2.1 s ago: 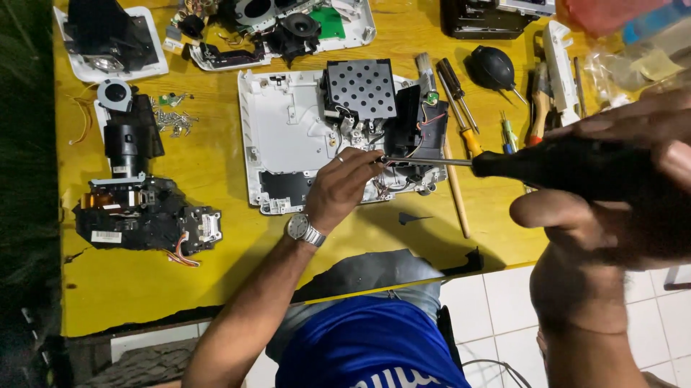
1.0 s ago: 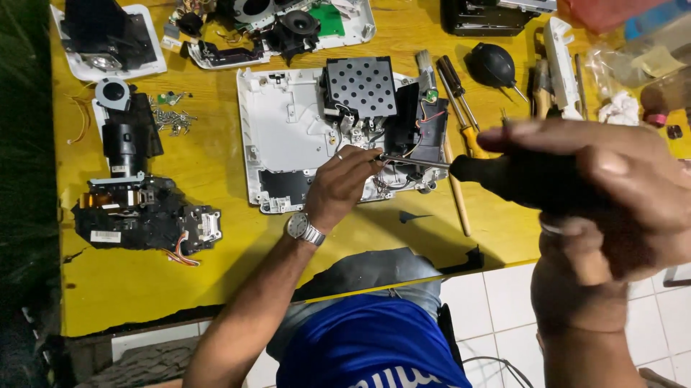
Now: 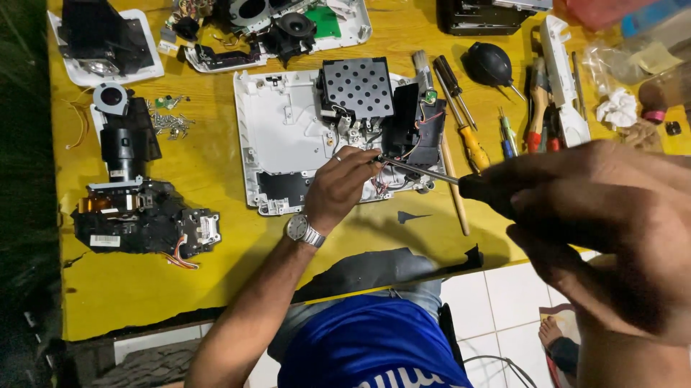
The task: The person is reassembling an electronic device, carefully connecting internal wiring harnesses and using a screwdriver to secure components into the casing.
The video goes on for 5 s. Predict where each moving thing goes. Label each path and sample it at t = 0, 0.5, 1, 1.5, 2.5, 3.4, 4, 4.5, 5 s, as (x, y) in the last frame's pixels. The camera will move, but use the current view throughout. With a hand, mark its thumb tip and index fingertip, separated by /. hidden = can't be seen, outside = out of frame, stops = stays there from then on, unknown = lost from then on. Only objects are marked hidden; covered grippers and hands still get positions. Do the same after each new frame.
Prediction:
black-handled screwdriver: (484, 190) (502, 196) (498, 192) (495, 206) (502, 137) (444, 147) stops
left hand: (363, 166)/(378, 164) (367, 165)/(377, 164) (365, 169)/(379, 166) (364, 168)/(378, 169) (377, 168)/(372, 155) (364, 155)/(371, 149) (367, 167)/(374, 149) (363, 174)/(383, 139) (349, 156)/(364, 141)
right hand: (509, 231)/(517, 199) (496, 222)/(538, 187) (478, 194)/(541, 171) (506, 226)/(490, 221) (498, 175)/(507, 172) (446, 161)/(479, 115) (431, 170)/(451, 80) (425, 174)/(447, 91) (432, 165)/(441, 83)

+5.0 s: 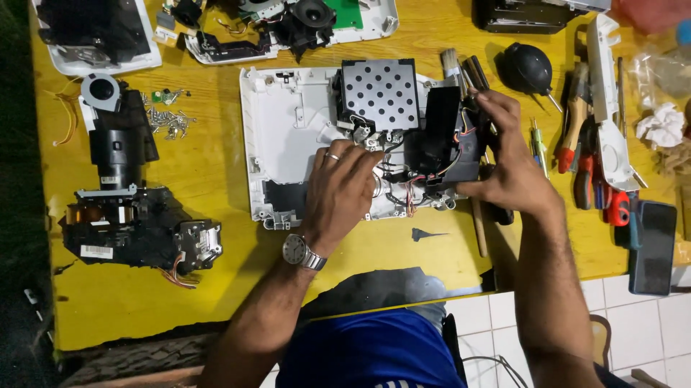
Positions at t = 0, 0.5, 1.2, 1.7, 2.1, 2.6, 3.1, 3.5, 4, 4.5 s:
black plastic housing with wires: (446, 140) (445, 144) (444, 133) (443, 115) (442, 113) (443, 115) (442, 118) (439, 122) (440, 122) (441, 113)
left hand: (365, 170)/(382, 157) (369, 170)/(373, 149) (364, 159)/(371, 152) (371, 164)/(369, 152) (367, 155)/(365, 152) (359, 156)/(362, 146) (360, 164)/(362, 146) (363, 158)/(364, 150) stops
right hand: (454, 184)/(477, 100) (460, 192)/(469, 105) (455, 181)/(468, 93) (454, 165)/(452, 68) (453, 160)/(447, 61) (450, 163)/(455, 64) (447, 163)/(453, 69) (451, 168)/(451, 76) (447, 171)/(456, 76) (454, 165)/(445, 67)

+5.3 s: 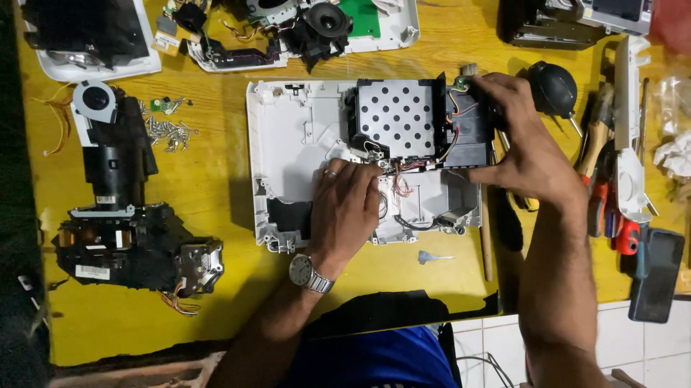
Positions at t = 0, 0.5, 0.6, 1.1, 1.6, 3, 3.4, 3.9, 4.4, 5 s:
left hand: (373, 182)/(378, 174) (371, 181)/(375, 175) (371, 181)/(375, 174) (374, 179)/(374, 178) (359, 183)/(377, 173) (368, 187)/(373, 184) (366, 182)/(370, 183) (377, 184)/(377, 181) (389, 175)/(384, 172) (374, 176)/(377, 172)
right hand: (462, 175)/(478, 83) (453, 181)/(461, 86) (455, 182)/(462, 84) (454, 178)/(457, 88) (454, 181)/(457, 87) (420, 223)/(405, 200) (413, 213)/(398, 194) (448, 197)/(439, 184) (447, 179)/(465, 87) (448, 174)/(461, 88)

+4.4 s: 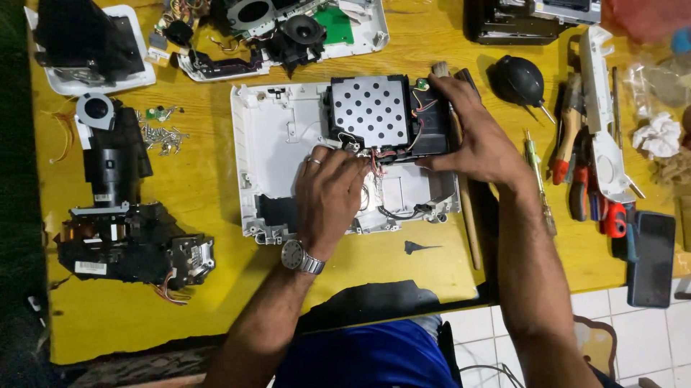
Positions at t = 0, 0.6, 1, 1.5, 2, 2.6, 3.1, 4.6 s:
white projector casing: (344, 157) (344, 157) (344, 157) (344, 157) (344, 157) (344, 156) (332, 150) (315, 149)
black plastic housing with wires: (431, 120) (429, 119) (428, 117) (427, 119) (430, 123) (430, 115) (439, 113) (450, 140)
left hand: (367, 165)/(362, 162) (353, 167)/(355, 162) (358, 163)/(355, 165) (358, 166)/(356, 164) (317, 163)/(322, 147) (283, 150)/(273, 132) (248, 130)/(168, 109) (210, 153)/(172, 126)
right hand: (423, 166)/(431, 78) (426, 163)/(428, 79) (427, 164)/(429, 79) (434, 158)/(452, 71) (431, 131)/(449, 87) (426, 130)/(460, 87) (427, 149)/(480, 71) (438, 187)/(490, 101)

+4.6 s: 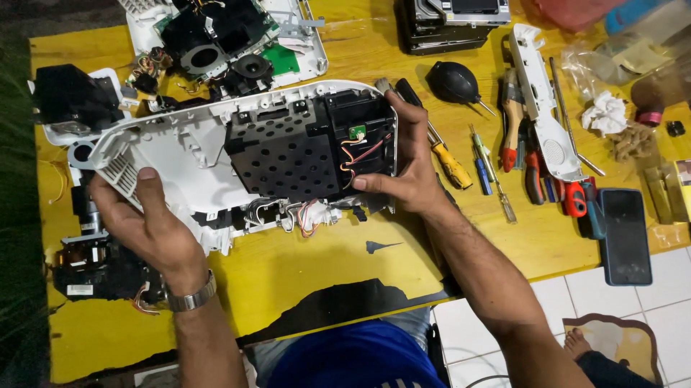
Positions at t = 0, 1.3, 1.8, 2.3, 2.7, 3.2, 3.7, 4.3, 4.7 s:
white projector casing: (250, 162) (274, 163) (292, 164) (299, 169) stops
black plastic housing with wires: (362, 138) (374, 121) (368, 127) (367, 128) stops
left hand: (146, 172)/(114, 153) (181, 157)/(140, 132) (211, 140)/(178, 131) (216, 140)/(190, 140) (210, 149)/(195, 136) (289, 186)/(289, 186) (301, 185)/(298, 179) (306, 189)/(299, 182) (298, 189)/(300, 181)
right hand: (359, 181)/(391, 99) (369, 145)/(383, 78) (361, 142)/(377, 85) (362, 138)/(383, 93) (357, 137)/(379, 87) (356, 131)/(367, 94) stops

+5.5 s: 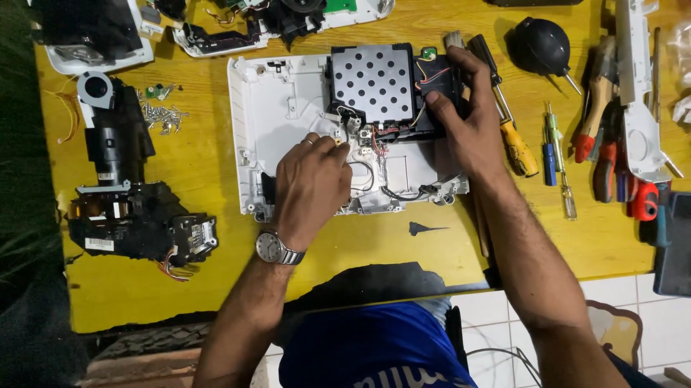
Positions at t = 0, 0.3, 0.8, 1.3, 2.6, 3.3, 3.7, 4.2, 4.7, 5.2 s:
left hand: (345, 165)/(348, 145) (338, 157)/(344, 144) (344, 153)/(346, 142) (350, 153)/(348, 145) (340, 151)/(347, 139) (349, 151)/(346, 144) (346, 151)/(345, 146) (341, 150)/(344, 144) (339, 138)/(338, 132) (256, 114)/(255, 108)
right hand: (432, 97)/(452, 51) (433, 96)/(452, 51) (434, 96)/(452, 51) (433, 96)/(451, 53) (434, 96)/(452, 52) (433, 96)/(453, 51) (433, 97)/(452, 52) (510, 68)/(509, 63) (499, 118)/(514, 113) (490, 109)/(499, 106)

